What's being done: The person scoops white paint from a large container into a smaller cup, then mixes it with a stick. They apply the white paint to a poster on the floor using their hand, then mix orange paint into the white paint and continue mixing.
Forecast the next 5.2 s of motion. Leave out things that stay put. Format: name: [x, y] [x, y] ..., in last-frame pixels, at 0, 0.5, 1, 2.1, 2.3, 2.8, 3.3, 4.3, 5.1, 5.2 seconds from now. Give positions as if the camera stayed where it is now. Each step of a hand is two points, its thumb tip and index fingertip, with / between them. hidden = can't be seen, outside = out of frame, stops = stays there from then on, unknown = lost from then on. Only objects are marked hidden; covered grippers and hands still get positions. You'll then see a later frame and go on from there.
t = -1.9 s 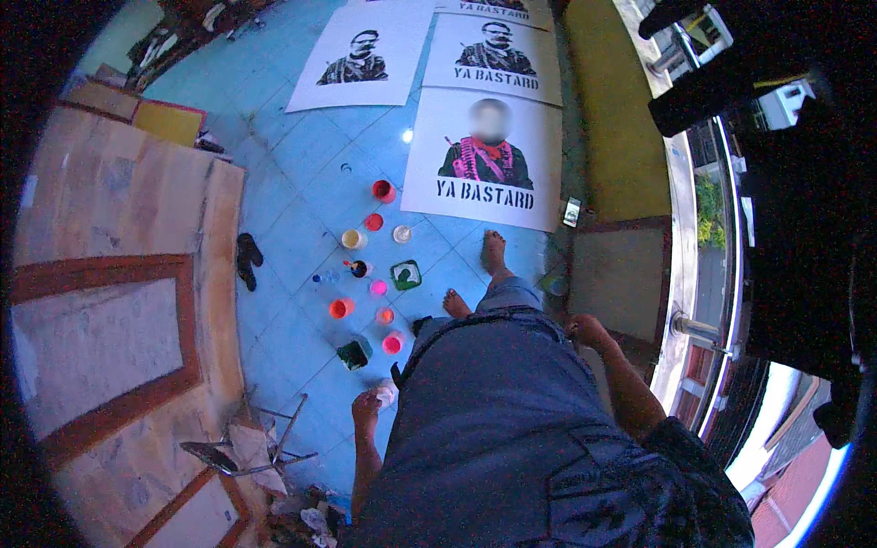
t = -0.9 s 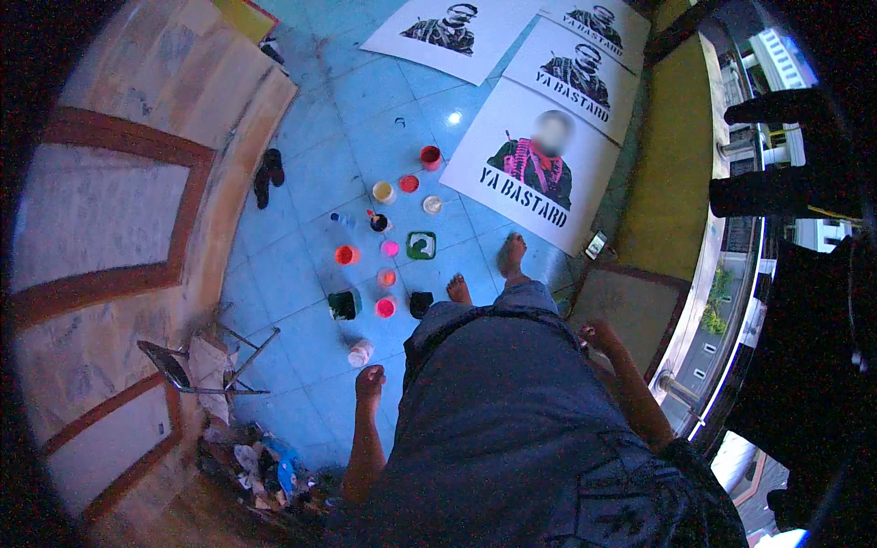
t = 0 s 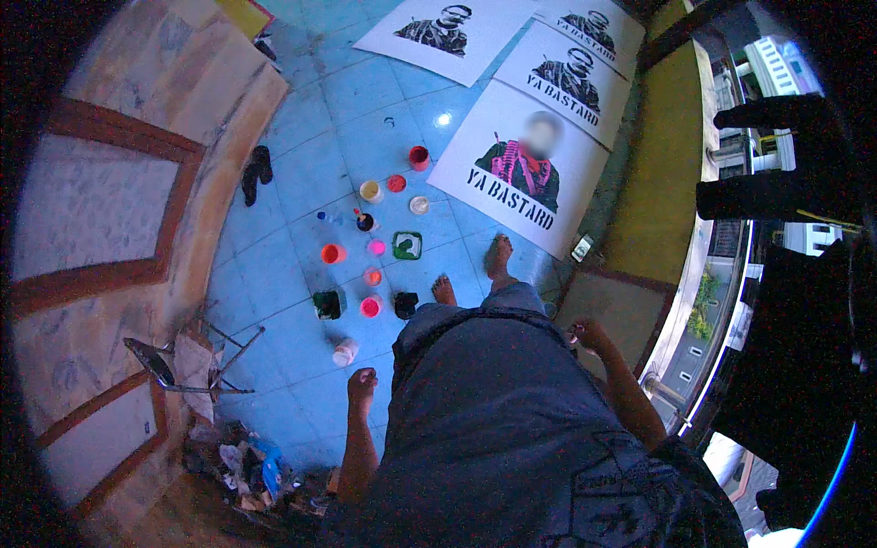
left hand: [373, 372]/[374, 372] [368, 364]/[369, 364] [368, 365]/[369, 366] [417, 394]/[412, 394] [417, 390]/[410, 389] [400, 396]/[389, 397] [409, 376]/[398, 379] [397, 337]/[383, 342] [381, 311]/[367, 314] [374, 310]/[360, 313]
right hand: [571, 331]/[572, 333] [568, 339]/[570, 343] [565, 345]/[563, 344] [537, 353]/[535, 353] [530, 350]/[535, 351] [507, 357]/[522, 344] [515, 311]/[520, 300] [463, 225]/[465, 221] [495, 274]/[496, 273] [490, 274]/[491, 273]

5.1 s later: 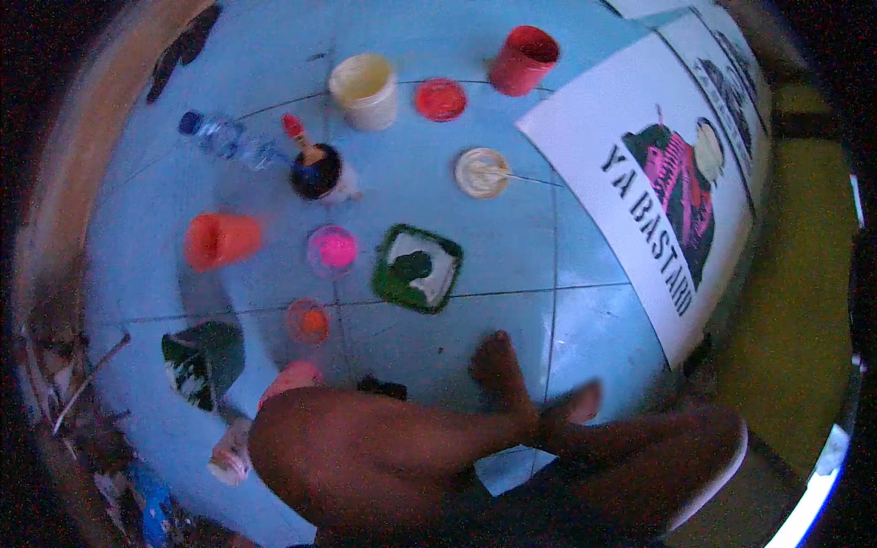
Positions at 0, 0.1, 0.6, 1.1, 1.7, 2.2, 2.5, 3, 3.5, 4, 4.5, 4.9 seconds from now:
black rag: [382, 389] [382, 389] [382, 389] [382, 389] [382, 389] [382, 389] [382, 389] [382, 389] [382, 389] [373, 398] [374, 403] [324, 325]
left hand: [324, 376]/[296, 371] [310, 371]/[283, 366] [274, 316]/[250, 309] [278, 313]/[256, 304] [319, 407]/[300, 400] [382, 408]/[365, 385] [423, 226]/[396, 196] [467, 210]/[459, 134] [481, 196]/[460, 129] [387, 391]/[369, 378] [383, 414]/[360, 394] [342, 358]/[333, 317]
right hand: [617, 418]/[616, 412] [611, 418]/[609, 411] [595, 435]/[594, 425] [582, 463]/[583, 451] [593, 454]/[596, 444] [608, 409]/[612, 404] [611, 412]/[615, 410] [601, 248]/[607, 236] [543, 183]/[544, 181] [547, 177]/[551, 179] [540, 186]/[530, 191] [540, 216]/[523, 216]

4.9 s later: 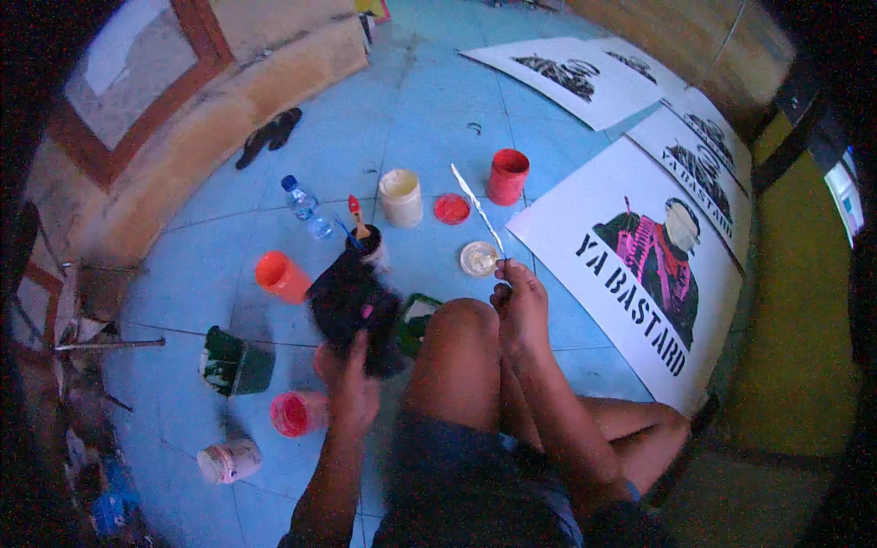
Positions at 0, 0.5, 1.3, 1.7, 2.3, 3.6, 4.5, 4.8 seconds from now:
small clear cup of orange paint: [321, 360] [321, 360] [321, 360] [321, 360] [321, 360] [321, 360] [335, 366] [343, 348]
thin blue paintbrush: [481, 214] [442, 247] [447, 276] [450, 296] [454, 328] [533, 339] [614, 350] [597, 348]
black rag: [354, 310] [481, 268] [479, 282] [477, 294] [469, 304] [356, 481] [343, 493] [343, 493]
left hand: [359, 337]/[359, 318] [478, 281]/[482, 275] [468, 275]/[470, 274] [463, 291]/[466, 285] [443, 299]/[450, 299] [357, 492]/[328, 479] [363, 356]/[317, 367] [362, 344]/[315, 345]
right hand: [508, 265]/[498, 269] [484, 292]/[476, 300] [478, 338]/[469, 344] [485, 355]/[482, 361] [492, 366]/[489, 375] [559, 383]/[552, 380] [616, 388]/[613, 384] [602, 385]/[601, 381]

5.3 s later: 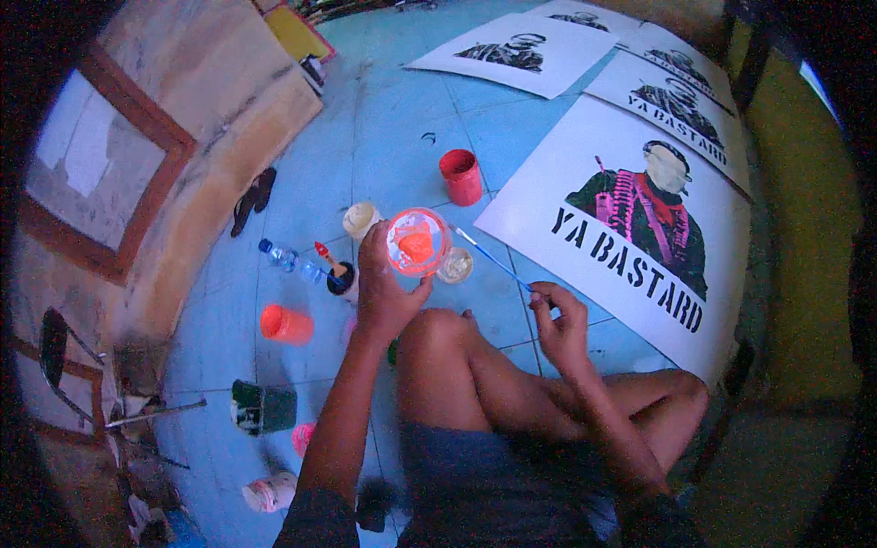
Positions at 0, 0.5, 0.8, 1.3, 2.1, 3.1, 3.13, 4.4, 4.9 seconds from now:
small clear cup of orange paint: [417, 242] [444, 233] [443, 235] [426, 240] [406, 233] [406, 245] [409, 247] [375, 402] [375, 406]
thin blue paintbrush: [497, 263] [491, 268] [478, 275] [469, 277] [463, 268] [478, 273] [483, 274] [487, 274] [476, 269]
left hand: [428, 276]/[384, 225] [448, 266]/[417, 207] [451, 264]/[422, 206] [440, 267]/[399, 213] [426, 257]/[394, 213] [425, 265]/[401, 224] [425, 267]/[401, 226] [411, 404]/[363, 387] [470, 294]/[444, 244]
right hand: [540, 295]/[537, 292] [523, 304]/[522, 297] [509, 313]/[505, 307] [503, 313]/[496, 312] [489, 295]/[486, 295] [500, 296]/[498, 298] [502, 296]/[500, 298] [497, 282]/[498, 274] [478, 272]/[479, 268]

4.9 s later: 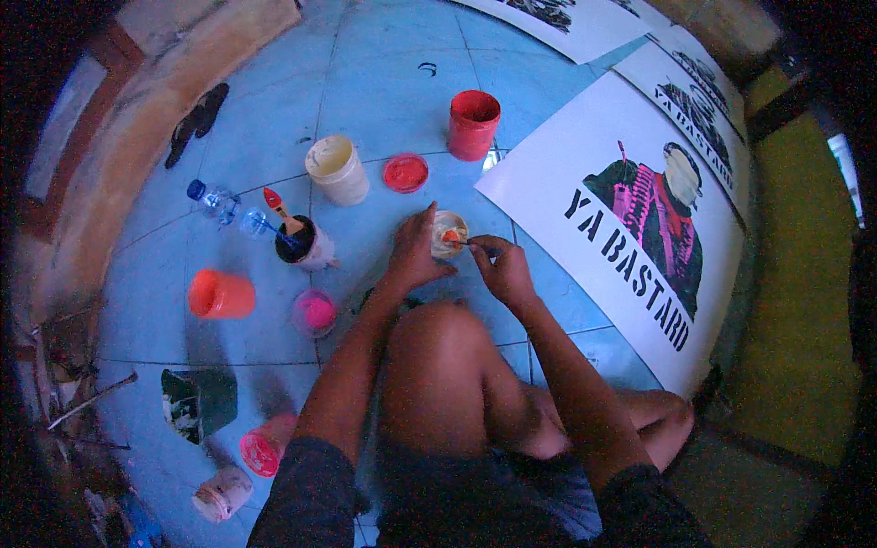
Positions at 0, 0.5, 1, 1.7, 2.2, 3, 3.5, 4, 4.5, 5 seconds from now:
small clear mixing cup of white paint: [447, 234] [481, 230] [580, 304] [581, 339] [580, 342] [583, 348] [579, 348] [569, 340] [575, 342] [577, 346]
thin blue paintbrush: [469, 242] [513, 240] [644, 322] [644, 340] [640, 353] [635, 366] [589, 401] [587, 400] [573, 397] [572, 408]
left hand: [452, 268]/[429, 203] [477, 256]/[483, 180] [566, 322]/[547, 232] [578, 355]/[549, 282] [577, 356]/[554, 291] [574, 358]/[559, 301] [577, 361]/[543, 299] [571, 355]/[537, 295] [572, 358]/[537, 298] [572, 361]/[544, 301]
right hand: [473, 247]/[472, 242] [525, 249]/[519, 242] [644, 323]/[636, 317] [640, 345]/[641, 341] [641, 356]/[639, 353] [638, 367]/[632, 359] [601, 405]/[601, 392] [594, 408]/[602, 395] [585, 405]/[593, 388] [580, 414]/[585, 401]

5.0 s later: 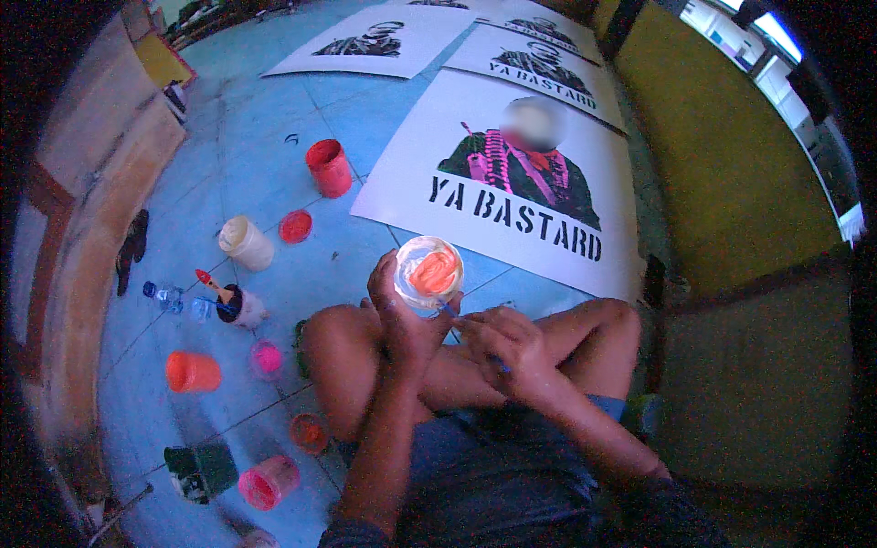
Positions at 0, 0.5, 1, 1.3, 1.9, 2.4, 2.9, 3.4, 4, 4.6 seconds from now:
thin blue paintbrush: [466, 330] [487, 301] [489, 283] [476, 307] [485, 296] [468, 311] [468, 325] [471, 331] [462, 326] [484, 317]
left hand: [456, 297]/[394, 256] [454, 299]/[400, 257] [454, 305]/[414, 254] [455, 304]/[402, 255] [452, 303]/[402, 261] [451, 304]/[394, 262] [450, 302]/[399, 263] [451, 303]/[399, 261] [458, 309]/[407, 261] unknown
right hand: [481, 335]/[470, 318] [492, 328]/[480, 306] [501, 296]/[487, 285] [487, 320]/[479, 308] [496, 325]/[487, 314] [483, 336]/[473, 313] [484, 330]/[476, 318] [488, 342]/[473, 318] [473, 329]/[463, 307] [493, 314]/[483, 307]

